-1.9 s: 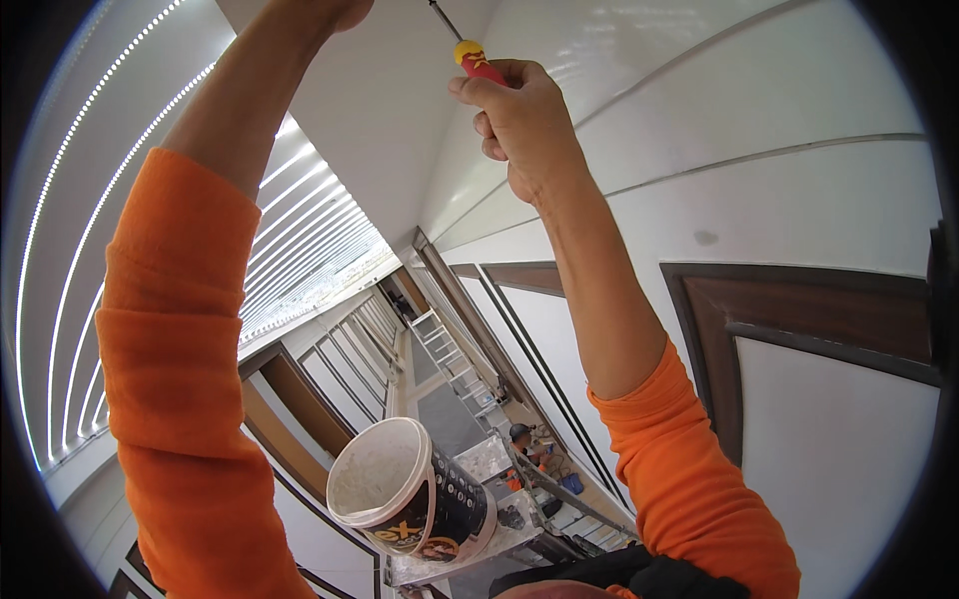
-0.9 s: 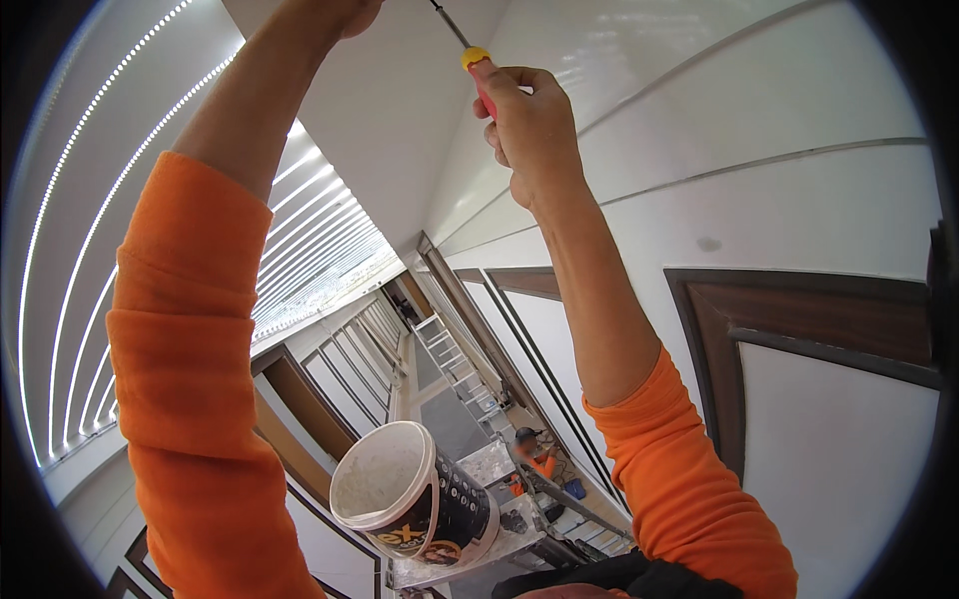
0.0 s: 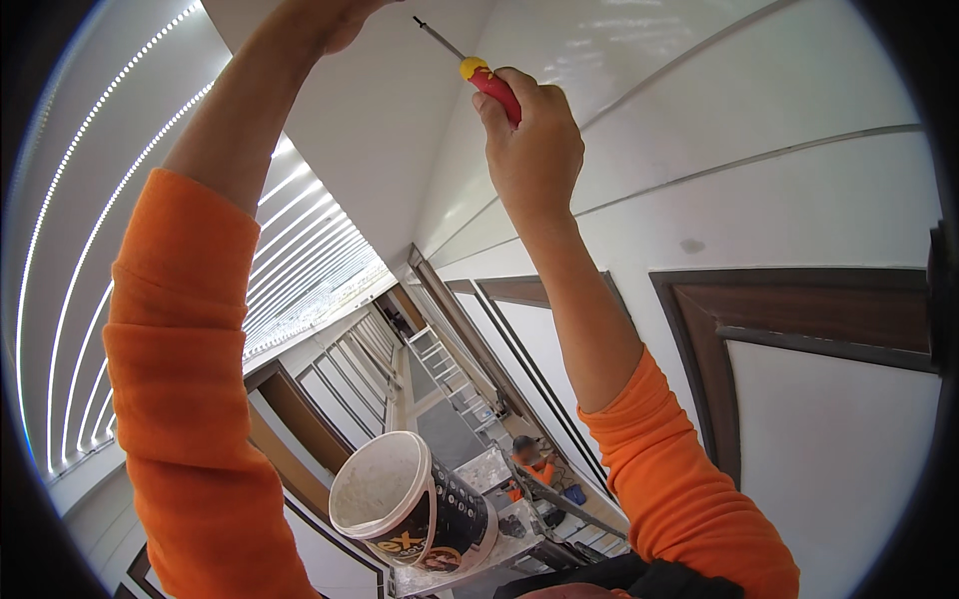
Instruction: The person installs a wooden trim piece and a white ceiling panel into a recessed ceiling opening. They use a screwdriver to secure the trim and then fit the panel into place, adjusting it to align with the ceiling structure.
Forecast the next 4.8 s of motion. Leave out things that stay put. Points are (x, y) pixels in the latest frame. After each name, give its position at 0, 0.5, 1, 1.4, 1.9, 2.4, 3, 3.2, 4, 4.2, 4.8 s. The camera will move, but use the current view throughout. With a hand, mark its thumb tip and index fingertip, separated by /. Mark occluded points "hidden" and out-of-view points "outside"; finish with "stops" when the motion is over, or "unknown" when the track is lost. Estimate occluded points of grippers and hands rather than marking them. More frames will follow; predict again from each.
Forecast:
right hand: (481, 97)/(501, 82) (478, 103)/(502, 86) (473, 99)/(493, 89) (470, 101)/(484, 89) (466, 103)/(469, 104) (480, 88)/(476, 96) (485, 92)/(491, 92) (487, 105)/(506, 95) (470, 97)/(490, 95) (463, 95)/(495, 91) (469, 85)/(473, 93)

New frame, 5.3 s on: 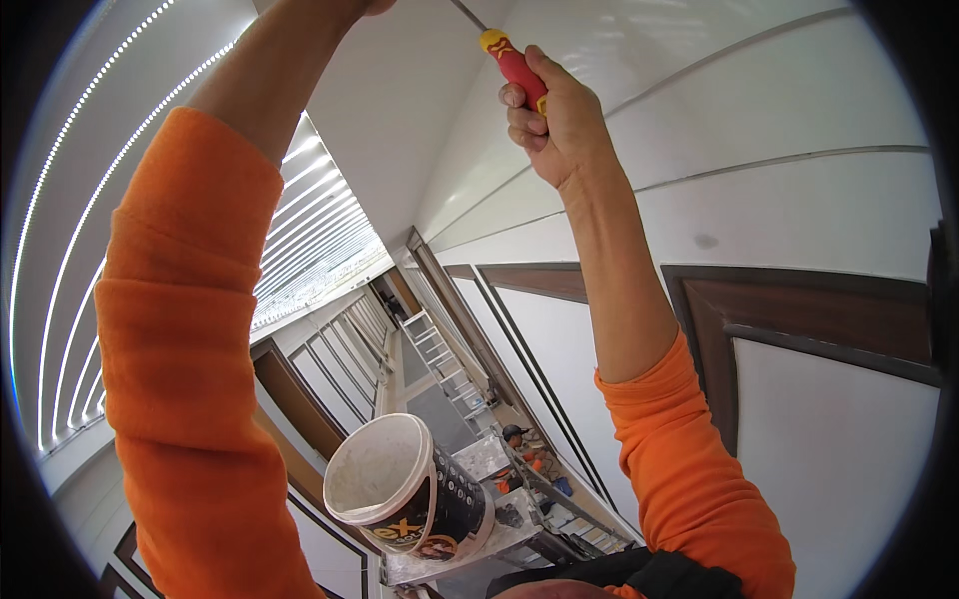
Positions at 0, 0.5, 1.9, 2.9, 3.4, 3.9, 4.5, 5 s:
red and yellow screwdriver: (499, 46) (500, 47) (485, 45) (499, 40) (495, 43) (493, 45) (478, 43) (481, 44)
right hand: (514, 63)/(501, 75) (525, 53)/(503, 68) (495, 61)/(499, 56) (488, 70)/(517, 53) (495, 66)/(516, 55) (498, 73)/(515, 57) (495, 51)/(490, 56) (498, 56)/(499, 52)

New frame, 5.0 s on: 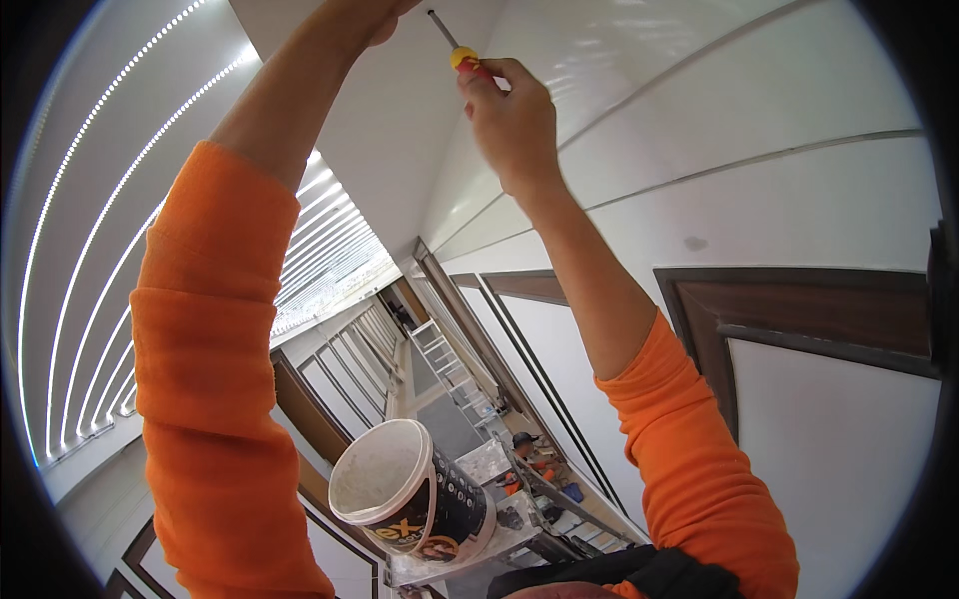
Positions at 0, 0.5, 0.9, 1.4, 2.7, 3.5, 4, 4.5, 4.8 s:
right hand: (483, 73)/(484, 68) (473, 75)/(475, 72) (481, 80)/(496, 58) (475, 79)/(486, 66) (485, 78)/(499, 51) (472, 64)/(475, 61) (481, 72)/(498, 47) (477, 55)/(467, 62) (484, 83)/(496, 55)

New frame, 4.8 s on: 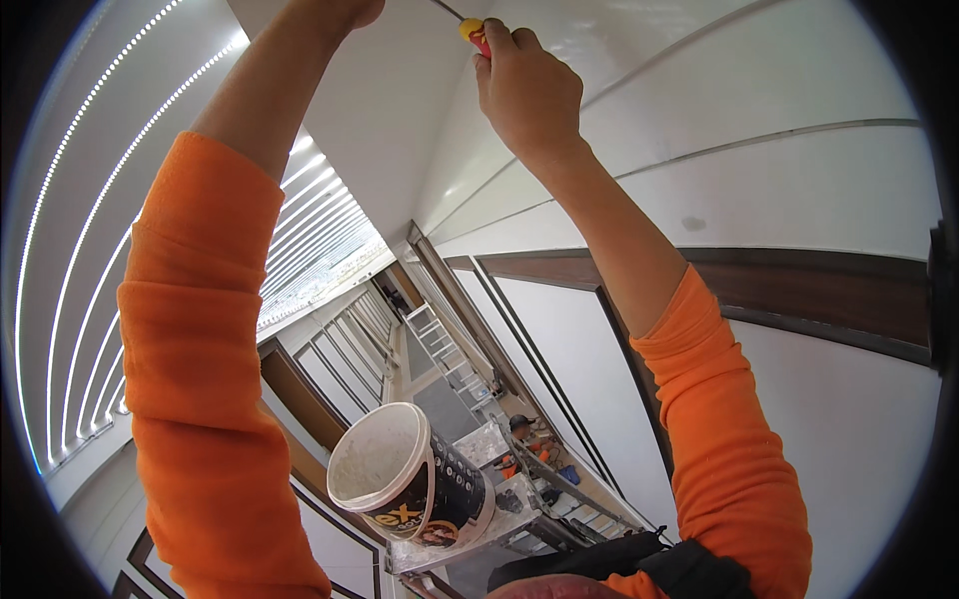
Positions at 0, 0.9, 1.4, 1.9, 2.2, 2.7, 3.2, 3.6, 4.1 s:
left hand: outside outside outside outside outside outside outside outside (452, 12)/(470, 18)
right hand: (478, 63)/(490, 35) (464, 52)/(481, 43) (464, 43)/(467, 40) (462, 47)/(473, 53) (469, 40)/(464, 56) (471, 46)/(488, 41) (472, 16)/(474, 33) (470, 40)/(460, 52) (480, 45)/(490, 34)

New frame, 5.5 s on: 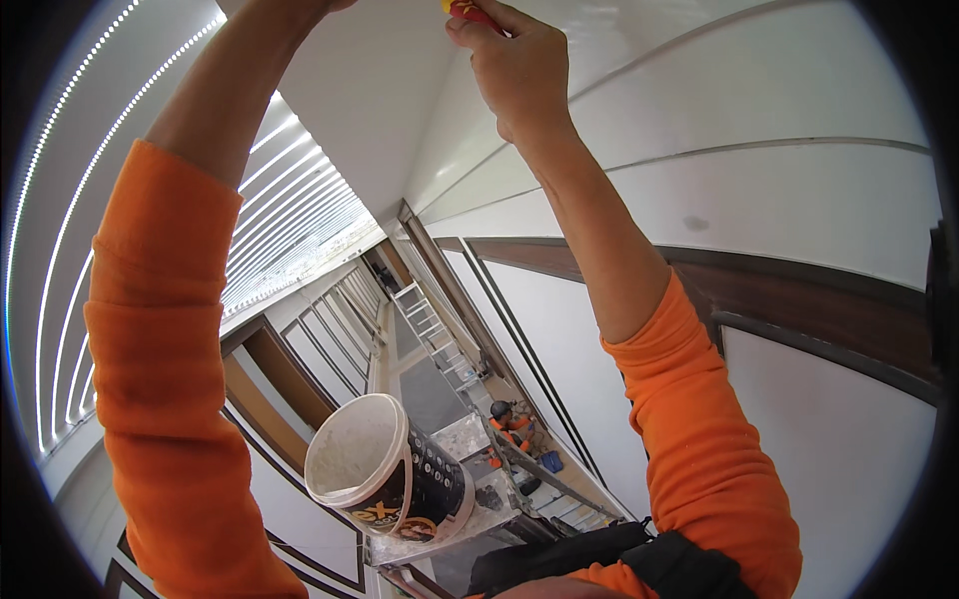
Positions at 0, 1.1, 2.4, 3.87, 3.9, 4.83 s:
red and yellow screwdriver: (462, 9) (729, 357) (696, 452) (337, 453) (341, 456) (352, 479)
white ceiling panel: hidden hidden hidden (370, 496) (370, 496) (335, 435)
white bucket with black label: (388, 470) (388, 470) (388, 470) (350, 479) (351, 479) (288, 464)
left hand: outside outside (294, 391)/(233, 328) (367, 545)/(350, 534) (368, 547)/(352, 534) (342, 506)/(256, 477)
right hand: (460, 17)/outside (720, 381)/(738, 343) (686, 464)/(702, 443) (388, 443)/(360, 437) (391, 448)/(368, 442) (352, 406)/(366, 395)

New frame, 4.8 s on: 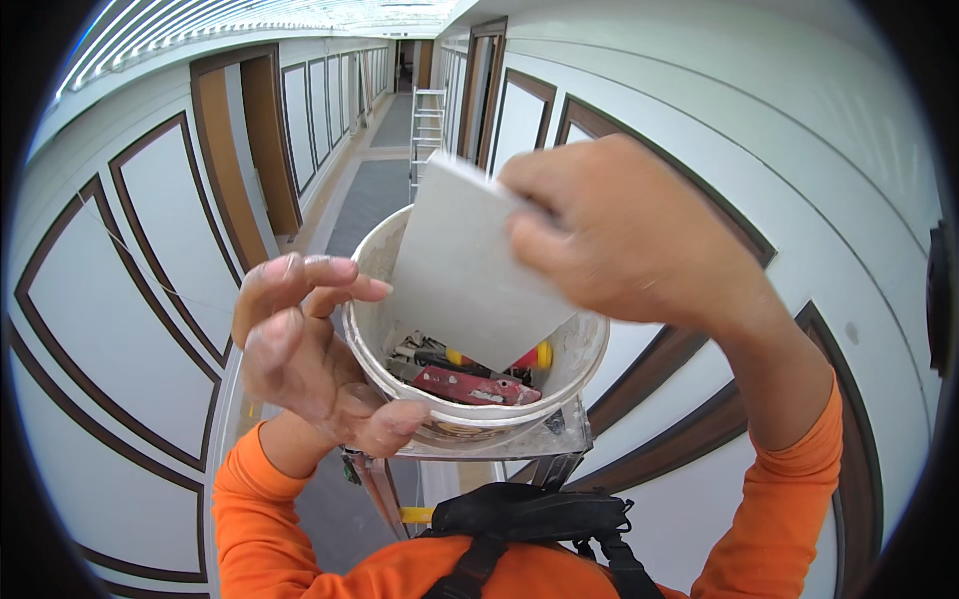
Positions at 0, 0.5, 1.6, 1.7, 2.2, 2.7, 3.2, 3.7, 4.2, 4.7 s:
white ceiling panel: (479, 262) (743, 109) hidden hidden hidden hidden hidden hidden hidden hidden
left hand: (428, 409)/(253, 300) (575, 63)/(522, 30) unknown
right hand: (531, 225)/(538, 216) (833, 149)/(799, 126) unknown

